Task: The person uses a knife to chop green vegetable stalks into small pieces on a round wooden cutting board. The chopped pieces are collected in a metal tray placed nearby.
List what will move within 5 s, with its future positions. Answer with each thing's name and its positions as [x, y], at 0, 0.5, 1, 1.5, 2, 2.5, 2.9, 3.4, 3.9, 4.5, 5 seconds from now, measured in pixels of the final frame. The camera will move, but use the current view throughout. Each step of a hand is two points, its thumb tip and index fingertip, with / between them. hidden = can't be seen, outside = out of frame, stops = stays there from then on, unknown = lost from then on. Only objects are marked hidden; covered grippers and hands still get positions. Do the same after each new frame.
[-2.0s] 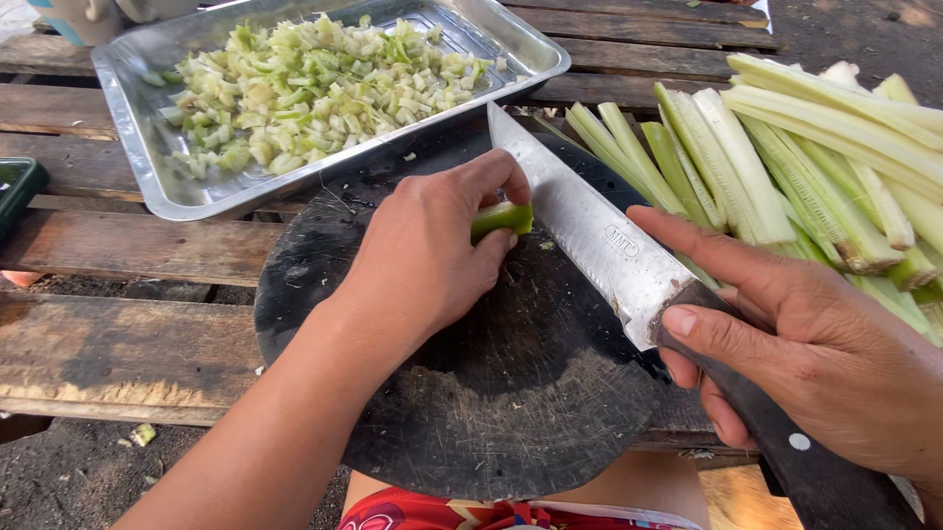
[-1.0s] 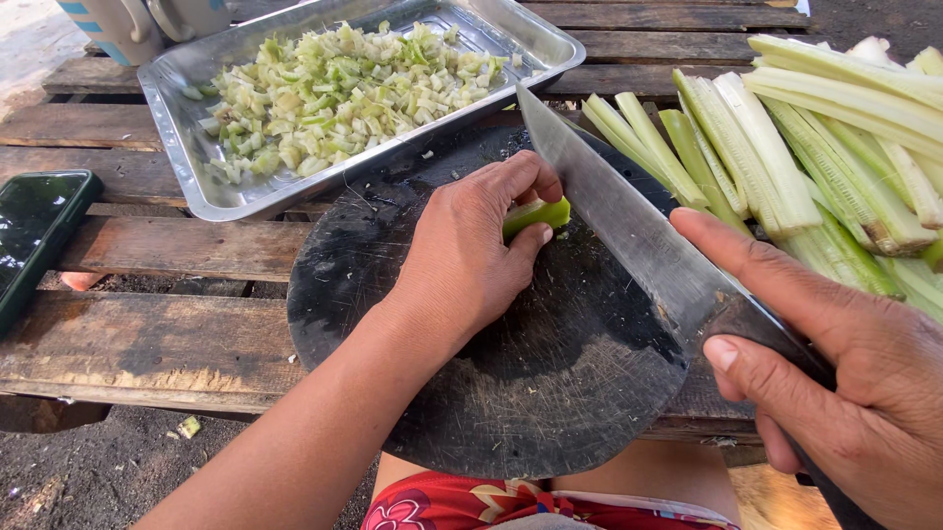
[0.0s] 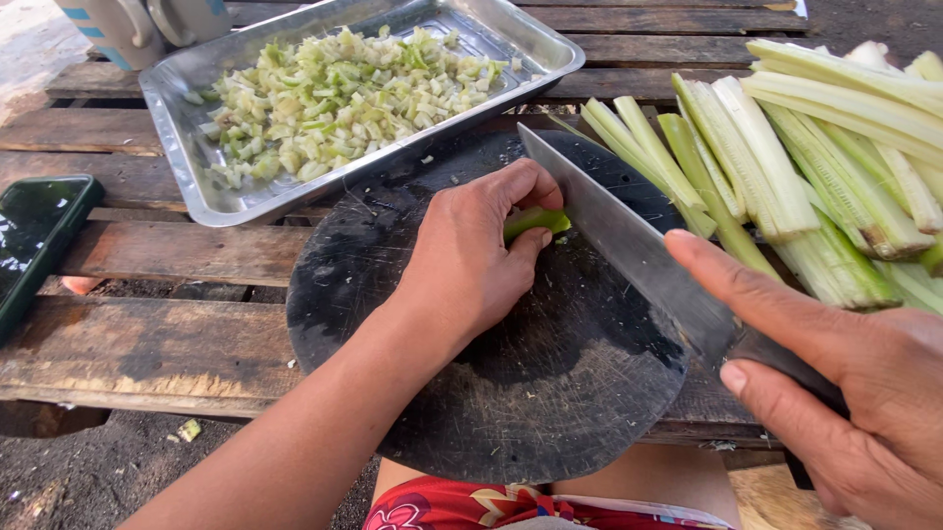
large kitchen knife with dark handle: [682, 294] [640, 268] [698, 297] [695, 298] [625, 252] [629, 264] [664, 317] [684, 298] [611, 250] [617, 267] [667, 330]
left hand: [540, 233]/[546, 203] [545, 244]/[549, 208] [554, 232]/[538, 214] [554, 234]/[540, 216] [558, 241]/[546, 222] [561, 234]/[547, 220] [541, 221]/[531, 211] [542, 236]/[529, 216] [545, 239]/[530, 221] [551, 241]/[543, 225] [524, 231]/[513, 213]
right hand: [726, 363]/[684, 246] [659, 320]/[628, 213] [756, 368]/[727, 267] [754, 377]/[717, 261] [659, 306]/[632, 199] [653, 321]/[629, 212] [706, 389]/[667, 266] [737, 361]/[701, 248] [625, 295]/[599, 184] [644, 316]/[610, 206] [735, 414]/[682, 293]

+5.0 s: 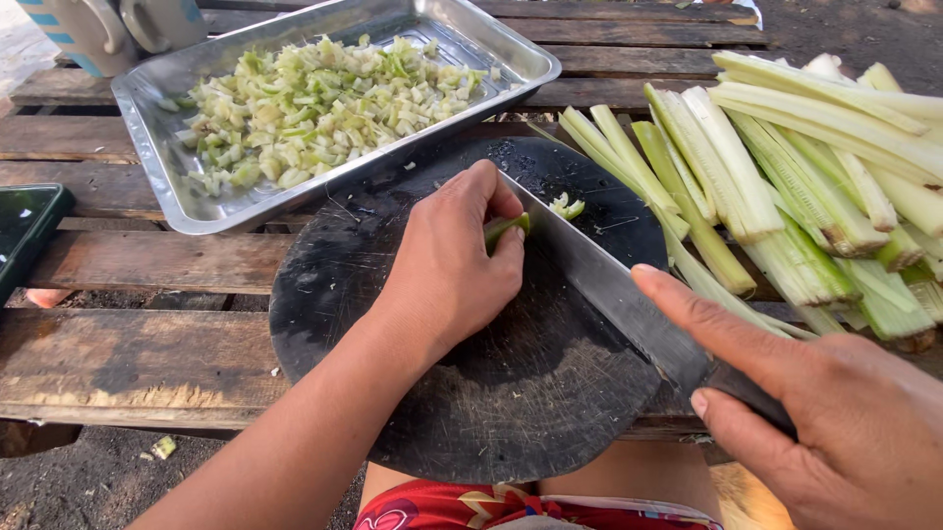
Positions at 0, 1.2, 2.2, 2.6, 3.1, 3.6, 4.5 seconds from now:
large kitchen knife with dark handle: [651, 327] [590, 257] [597, 296] [660, 308] [639, 294] [592, 281] [592, 295]
right hand: [717, 407]/[665, 291] [622, 315]/[590, 201] [621, 356]/[582, 225] [699, 374]/[655, 258] [678, 356]/[639, 240] [618, 339]/[587, 222] [643, 361]/[603, 242]

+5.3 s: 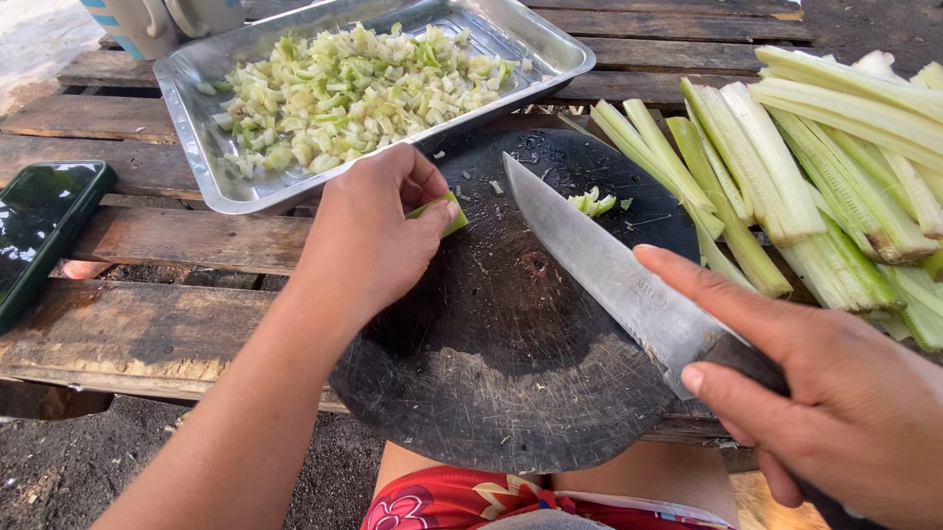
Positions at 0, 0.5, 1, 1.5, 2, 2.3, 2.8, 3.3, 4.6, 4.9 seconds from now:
large kitchen knife with dark handle: [663, 317] [736, 297] [659, 242] [695, 246] [681, 289] [674, 306] [716, 279] [681, 287] [613, 262] [646, 314]
short green stalk piece: [446, 216] [422, 227] [422, 227] [446, 217] [528, 223] [533, 225] [534, 224] [533, 225] [519, 229] [510, 225]
handful of chopped stalk bits: [592, 203] [591, 218] [486, 84] hidden hidden hidden hidden hidden hidden hidden
left hand: [451, 208]/[433, 199] [604, 261]/[572, 166] [487, 110]/[499, 73] [445, 222]/[427, 203] [545, 227]/[543, 210] [544, 232]/[546, 207] [545, 232]/[547, 209] [544, 238]/[547, 209] [536, 236]/[532, 212] [529, 227]/[522, 206]
right hand: [714, 381]/[676, 273] [768, 328]/[755, 257] [691, 277]/[657, 181] [715, 277]/[710, 195] [693, 335]/[699, 247] [674, 362]/[673, 252] [733, 342]/[721, 234] [731, 365]/[702, 248] [607, 302]/[577, 183] [675, 381]/[637, 253]

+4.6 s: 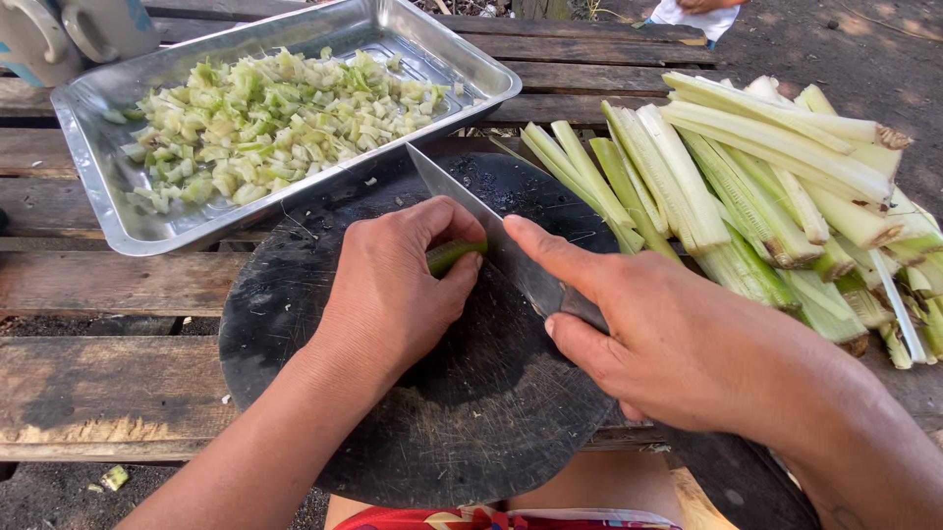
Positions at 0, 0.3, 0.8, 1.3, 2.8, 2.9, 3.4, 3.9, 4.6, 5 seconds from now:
large kitchen knife with dark handle: [542, 284] [577, 331] [568, 303] [616, 299] [539, 290] [555, 310] [617, 320] [528, 279] [551, 310] [588, 338]
left hand: [470, 261]/[466, 238] [463, 252]/[455, 232] [470, 268]/[468, 241] [475, 268]/[467, 246] [481, 270]/[473, 251] [478, 262]/[470, 245] [472, 264]/[460, 250] [473, 269]/[463, 245] [460, 285]/[459, 255] [454, 264]/[449, 242]
right hand: [537, 324]/[505, 209] [605, 393]/[567, 272] [593, 357]/[564, 246] [648, 357]/[629, 249] [568, 345]/[537, 235] [591, 371]/[554, 250] [664, 399]/[622, 275] [559, 331]/[527, 221] [585, 368]/[543, 253] [619, 396]/[575, 271]

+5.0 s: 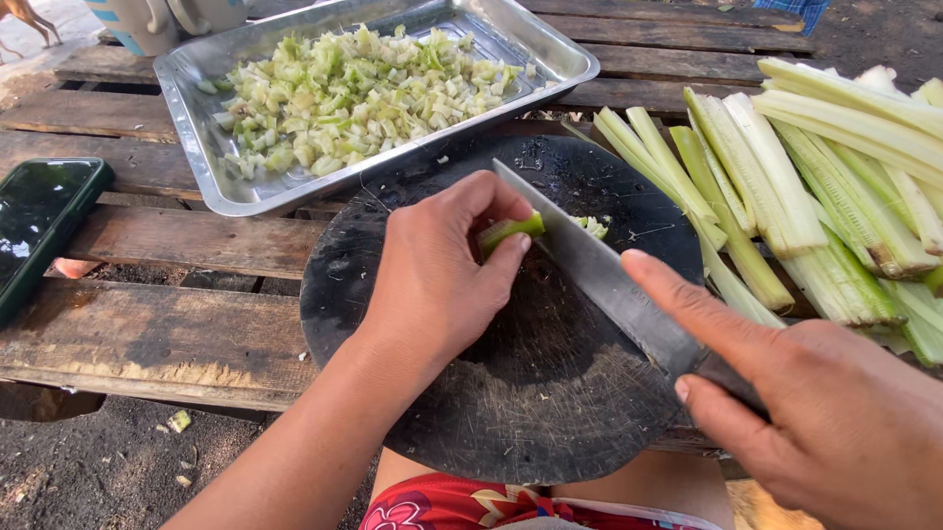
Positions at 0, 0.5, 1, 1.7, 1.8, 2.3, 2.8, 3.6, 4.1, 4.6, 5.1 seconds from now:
large kitchen knife with dark handle: [651, 324] [679, 309] [572, 252] [597, 271] [596, 268] [667, 316] [612, 293] [630, 321] [665, 303] [598, 282] [631, 335]
short green stalk piece: [510, 230] [516, 234] [507, 234] [505, 235] [503, 233] [506, 236] [498, 232] [484, 224] [513, 236] [503, 240] [500, 237]
left hand: [517, 238]/[513, 216] [527, 248]/[524, 221] [522, 243]/[515, 220] [514, 245]/[513, 223] [515, 241]/[505, 220] [518, 245]/[511, 225] [511, 240]/[503, 222] [495, 227]/[489, 216] [516, 248]/[509, 227] stops
right hand: [682, 386]/[641, 254] [729, 386]/[684, 256] [590, 304]/[566, 190] [613, 325]/[589, 205] [630, 325]/[597, 210] [705, 387]/[661, 251] [653, 360]/[617, 229] [667, 396]/[626, 267] [724, 384]/[677, 254] [639, 345]/[606, 221] [670, 403]/[636, 275]

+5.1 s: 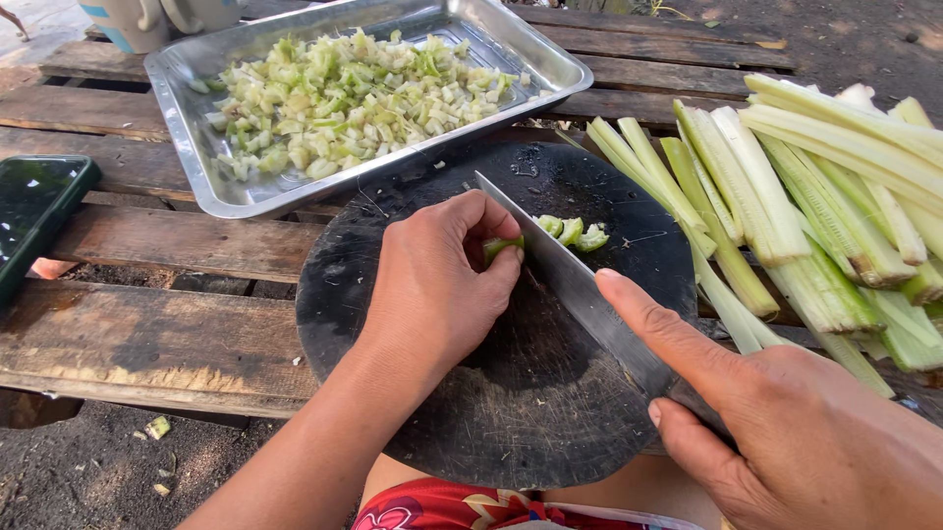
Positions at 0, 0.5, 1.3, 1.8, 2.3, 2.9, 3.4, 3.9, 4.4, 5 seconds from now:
large kitchen knife with dark handle: [626, 344] [604, 308] [635, 317] [593, 302] [582, 301] [654, 323] [631, 330] [630, 337] [591, 299] [654, 312]
short green stalk piece: [501, 246] [491, 219] [507, 244] [503, 239] [498, 236] [524, 242] [522, 247] [517, 241] [517, 234] [532, 241]
left hand: [511, 255]/[503, 239] [498, 222]/[483, 212] [509, 257]/[506, 236] [510, 248]/[503, 232] [504, 246]/[493, 231] [523, 252]/[516, 236] [523, 258]/[513, 241] [519, 247]/[511, 233] [519, 244]/[509, 229] [526, 253]/[521, 238]
right hand: [664, 411]/[631, 286] [628, 369]/[596, 246] [676, 383]/[633, 256] [608, 361]/[578, 234] [613, 359]/[581, 239] [690, 396]/[664, 276] [660, 404]/[636, 265] [654, 401]/[622, 271] [633, 366]/[600, 248] [702, 383]/[666, 266]

